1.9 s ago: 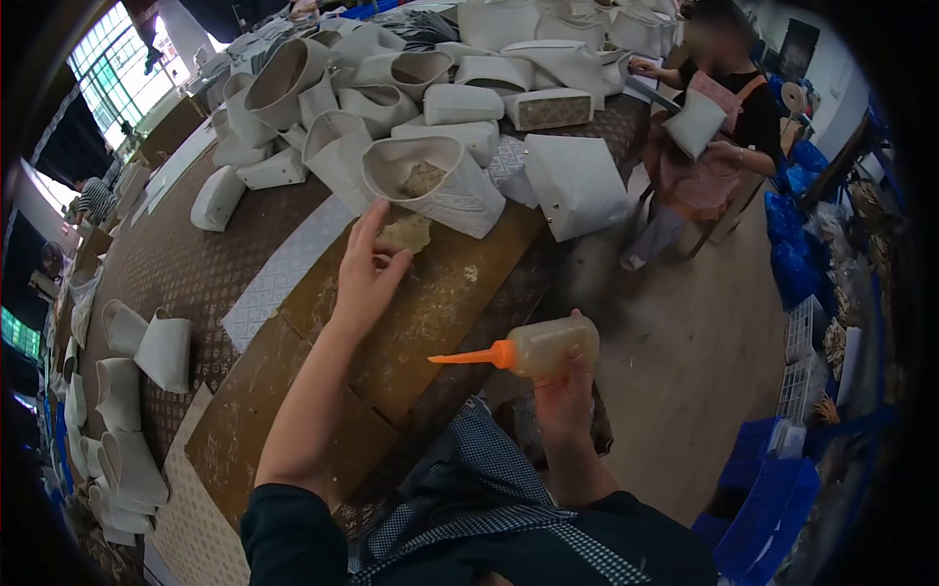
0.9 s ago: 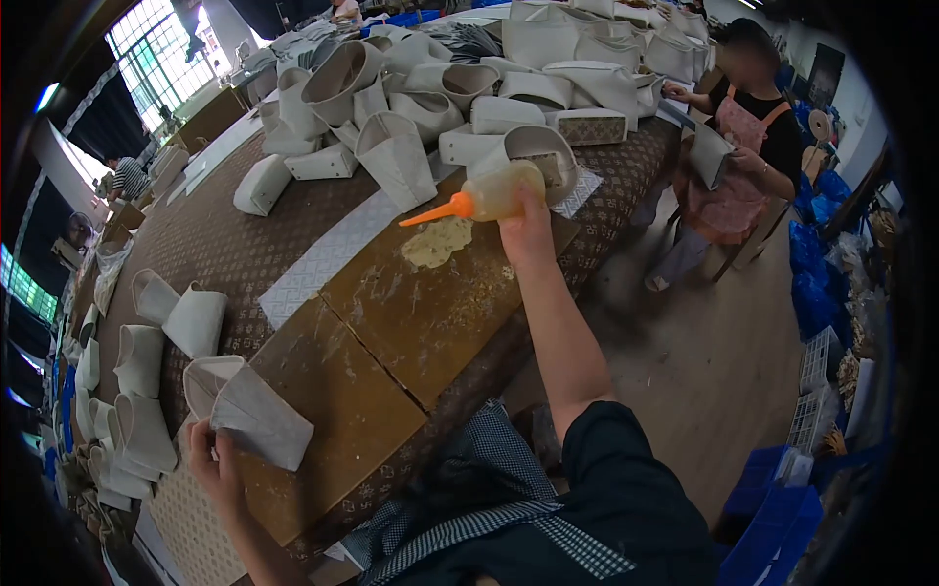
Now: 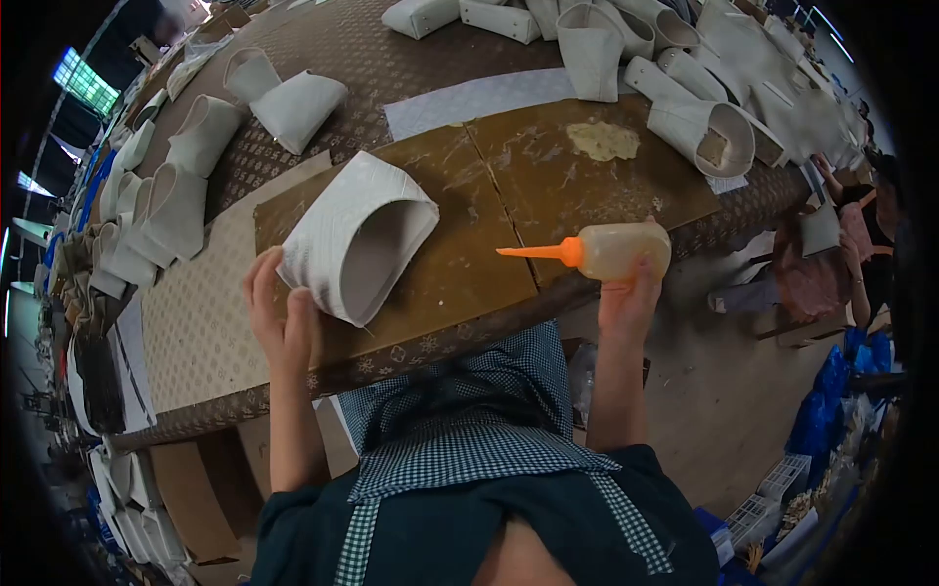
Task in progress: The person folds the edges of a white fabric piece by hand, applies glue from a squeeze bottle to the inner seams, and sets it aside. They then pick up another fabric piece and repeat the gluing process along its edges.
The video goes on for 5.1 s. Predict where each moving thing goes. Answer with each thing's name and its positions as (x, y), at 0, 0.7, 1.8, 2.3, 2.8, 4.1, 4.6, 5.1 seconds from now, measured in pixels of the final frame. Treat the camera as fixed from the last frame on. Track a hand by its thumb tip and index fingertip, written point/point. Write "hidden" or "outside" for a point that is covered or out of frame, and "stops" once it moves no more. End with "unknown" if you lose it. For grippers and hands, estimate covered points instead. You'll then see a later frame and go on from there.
glue squeeze bottle with orange nozzle: (616, 251) (569, 252) (553, 248) (532, 257) (511, 266) (509, 298) (549, 255) (533, 245)
white embossed fabric bag shell: (358, 239) (381, 264) (379, 267) (372, 267) (370, 265) (380, 263) (371, 224) (375, 219)
left hand: (308, 286)/(289, 253) (331, 278)/(317, 249) (325, 286)/(315, 257) (314, 285)/(310, 256) (313, 285)/(309, 256) (392, 182)/(378, 166) (330, 207)/(319, 142) (330, 195)/(324, 141)
right hand: (641, 254)/(645, 221) (571, 261)/(628, 223) (561, 249)/(601, 215) (541, 257)/(576, 217) (520, 265)/(551, 221) (522, 297)/(540, 250) (557, 259)/(598, 213) (539, 247)/(577, 202)

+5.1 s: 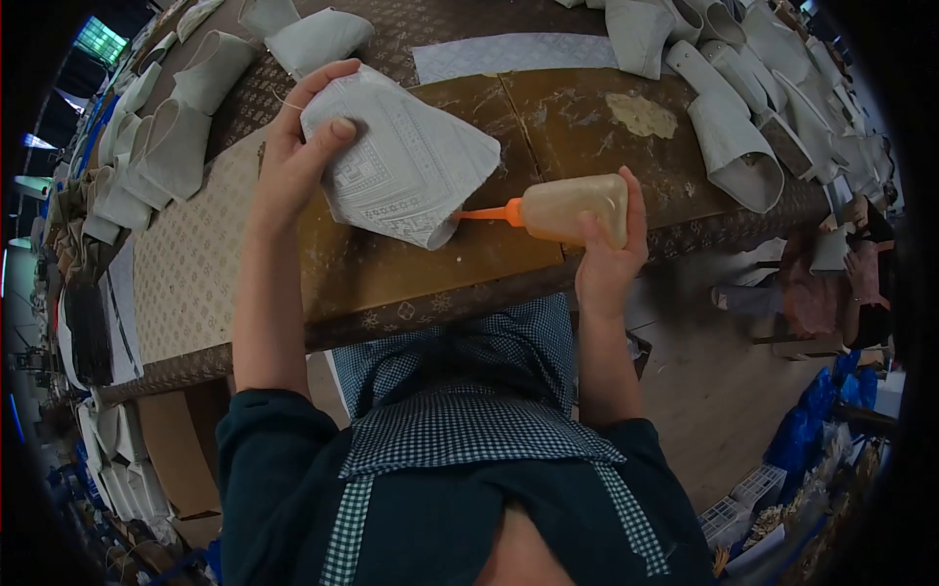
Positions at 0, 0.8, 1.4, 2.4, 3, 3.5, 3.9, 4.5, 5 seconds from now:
glue squeeze bottle with orange nozzle: (571, 209) (562, 237) (614, 237) (539, 202) (522, 211) (515, 226) (515, 239) (562, 228) (531, 246)
white embossed fabric bag shell: (403, 158) (414, 166) (396, 183) (378, 202) (379, 201) (379, 201) (381, 204) (375, 184) (368, 211)
left hand: (355, 125)/(352, 68) (378, 142)/(366, 78) (316, 236)/(305, 185) (306, 218)/(305, 198) (306, 218)/(306, 199) (307, 219)/(306, 199) (317, 159)/(315, 142) (353, 106)/(349, 81) (333, 153)/(327, 110)
right hand: (577, 213)/(622, 172) (573, 240)/(609, 200) (632, 242)/(663, 211) (549, 203)/(589, 167) (532, 211)/(564, 167) (523, 226)/(552, 176) (525, 238)/(545, 184) (573, 230)/(607, 183) (539, 247)/(577, 194)

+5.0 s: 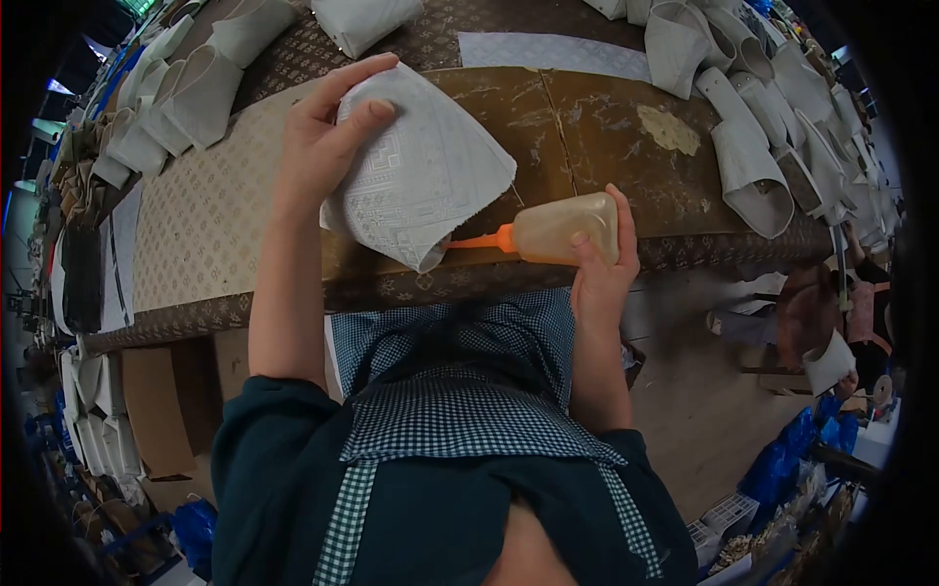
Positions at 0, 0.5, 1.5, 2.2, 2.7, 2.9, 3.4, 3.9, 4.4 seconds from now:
glue squeeze bottle with orange nozzle: (560, 230) (555, 242) (561, 255) (607, 234) (579, 208) (604, 225) (737, 191) (708, 164) (415, 215)
white embossed fabric bag shell: (418, 166) (416, 168) (413, 176) (230, 99) (230, 107) (242, 73) (256, 53) stops
white embossed fabric bag shell: (753, 177) (753, 177) (753, 177) (753, 177) (753, 177) (753, 177) (753, 177) (728, 158) (429, 139)
left hand: (393, 104)/(390, 65) (396, 110)/(392, 69) (410, 115)/(409, 71) (206, 147)/(169, 142) (228, 146)/(207, 155) (237, 112)/(235, 119) (392, 88)/(393, 95) (414, 103)/(416, 103) (337, 121)/(348, 110)
right hand: (570, 231)/(609, 188) (564, 244)/(606, 202) (572, 258)/(613, 220) (628, 241)/(653, 212) (596, 217)/(626, 190) (627, 236)/(648, 209) (759, 210)/(754, 198) (730, 172)/(720, 157) (445, 191)/(417, 157)

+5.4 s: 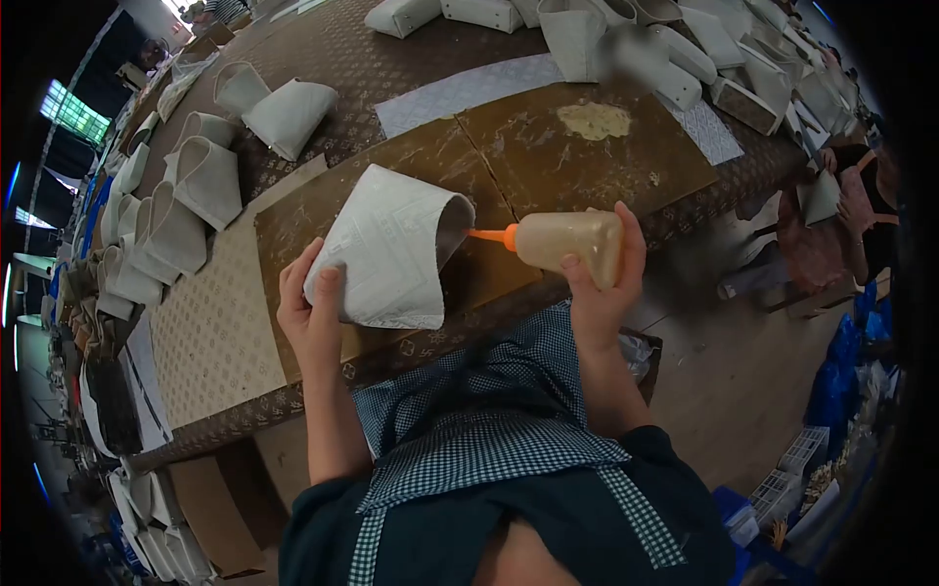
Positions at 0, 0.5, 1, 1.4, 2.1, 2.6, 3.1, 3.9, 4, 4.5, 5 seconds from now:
glue squeeze bottle with orange nozzle: (565, 243) (557, 238) (550, 243) (536, 249) (510, 269) (503, 282) (514, 274) (525, 240) (526, 242) (533, 250) (525, 254)
white embossed fabric bag shell: (393, 249) (389, 251) (383, 257) (381, 255) (385, 254) (389, 254) (394, 260) (368, 231) (369, 230) stops
left hand: (328, 268)/(316, 247) (331, 268)/(320, 246) (318, 288)/(315, 266) (314, 285)/(313, 262) (316, 276)/(315, 254) (310, 268)/(315, 239) (408, 170)/(384, 152) (310, 202)/(304, 162) (310, 199)/(304, 161) (314, 190)/(308, 155) unknown
right hand: (562, 255)/(616, 207) (558, 246)/(605, 204) (556, 245)/(592, 208) (542, 249)/(576, 209) (517, 267)/(543, 221) (511, 279)/(531, 234) (527, 268)/(541, 229) (531, 242)/(566, 197) (533, 244)/(570, 200) (535, 256)/(580, 211) (533, 256)/(568, 215)

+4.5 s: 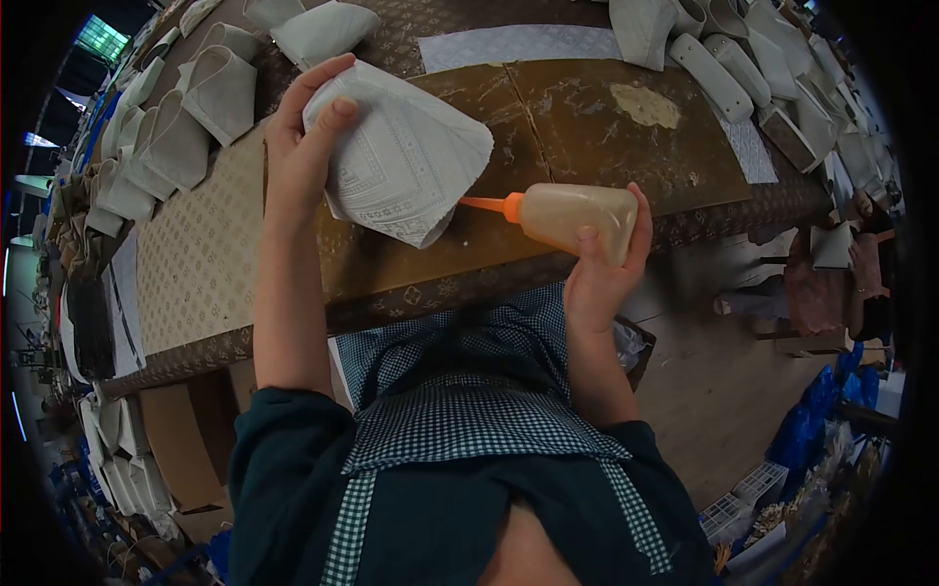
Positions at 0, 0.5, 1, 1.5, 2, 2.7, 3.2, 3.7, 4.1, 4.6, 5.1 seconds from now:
glue squeeze bottle with orange nozzle: (574, 218) (562, 220) (555, 234) (607, 233) (593, 199) (571, 189) (552, 192) (537, 204) (528, 215) (543, 230) (577, 234)
white embossed fabric bag shell: (399, 152) (405, 155) (410, 157) (416, 126) (375, 165) (394, 182) (396, 179) (395, 178) (396, 179) (392, 178) (396, 152)
right hand: (576, 225)/(630, 190) (570, 225)/(614, 191) (568, 235)/(601, 202) (630, 237)/(643, 214) (603, 205)/(647, 175) (577, 189)/(619, 161) (564, 187)/(596, 158) (545, 200)/(577, 163) (535, 213)/(564, 172) (561, 226)/(575, 195) (595, 235)/(617, 199)

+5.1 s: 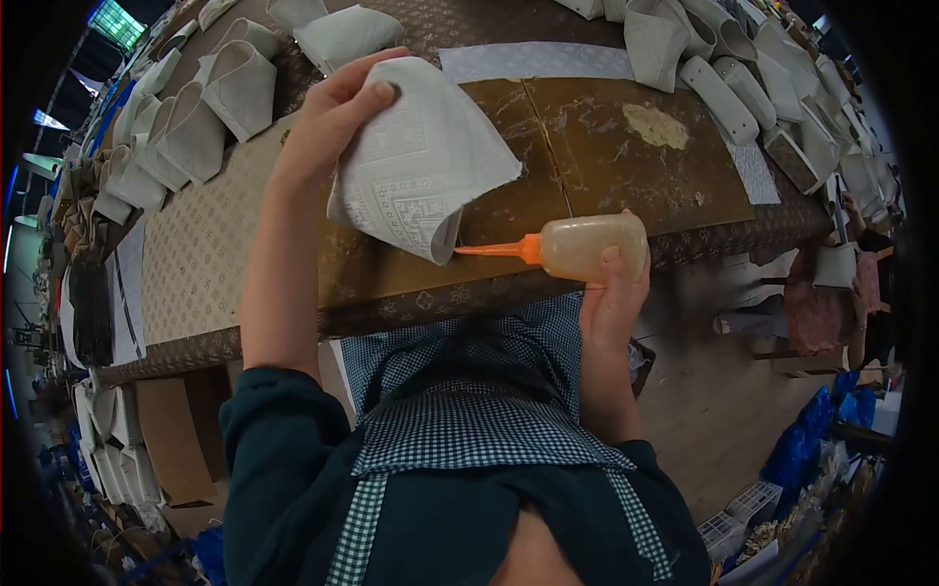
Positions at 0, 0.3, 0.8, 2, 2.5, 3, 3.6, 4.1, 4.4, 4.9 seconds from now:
glue squeeze bottle with orange nozzle: (588, 248) (573, 235) (560, 244) (562, 261) (602, 233) (555, 207) (582, 207) (697, 203) (700, 207) (681, 204)
white embossed fabric bag shell: (421, 158) (411, 175) (404, 178) (405, 181) (318, 158) (185, 213) (195, 138) (200, 131) stops
white embossed fabric bag shell: (654, 44) (654, 44) (654, 44) (654, 44) (654, 44) (654, 44) (654, 44) (654, 44) (659, 41) (433, 70)
left hand: (401, 92)/(407, 66) (367, 124)/(377, 81) (372, 122)/(384, 78) (401, 134)/(405, 73) (267, 147)/(259, 97) (211, 254)/(185, 259) (224, 168)/(185, 177) (567, 51)/(569, 16) (661, 37)/(655, 19) (417, 90)/(432, 74)
right hand: (606, 249)/(626, 216) (581, 237)/(619, 204) (574, 247)/(610, 208) (571, 262)/(601, 228) (615, 244)/(633, 217) (569, 208)/(597, 181) (609, 213)/(619, 191) (719, 215)/(722, 200) (722, 220)/(719, 201) (699, 215)/(702, 198)

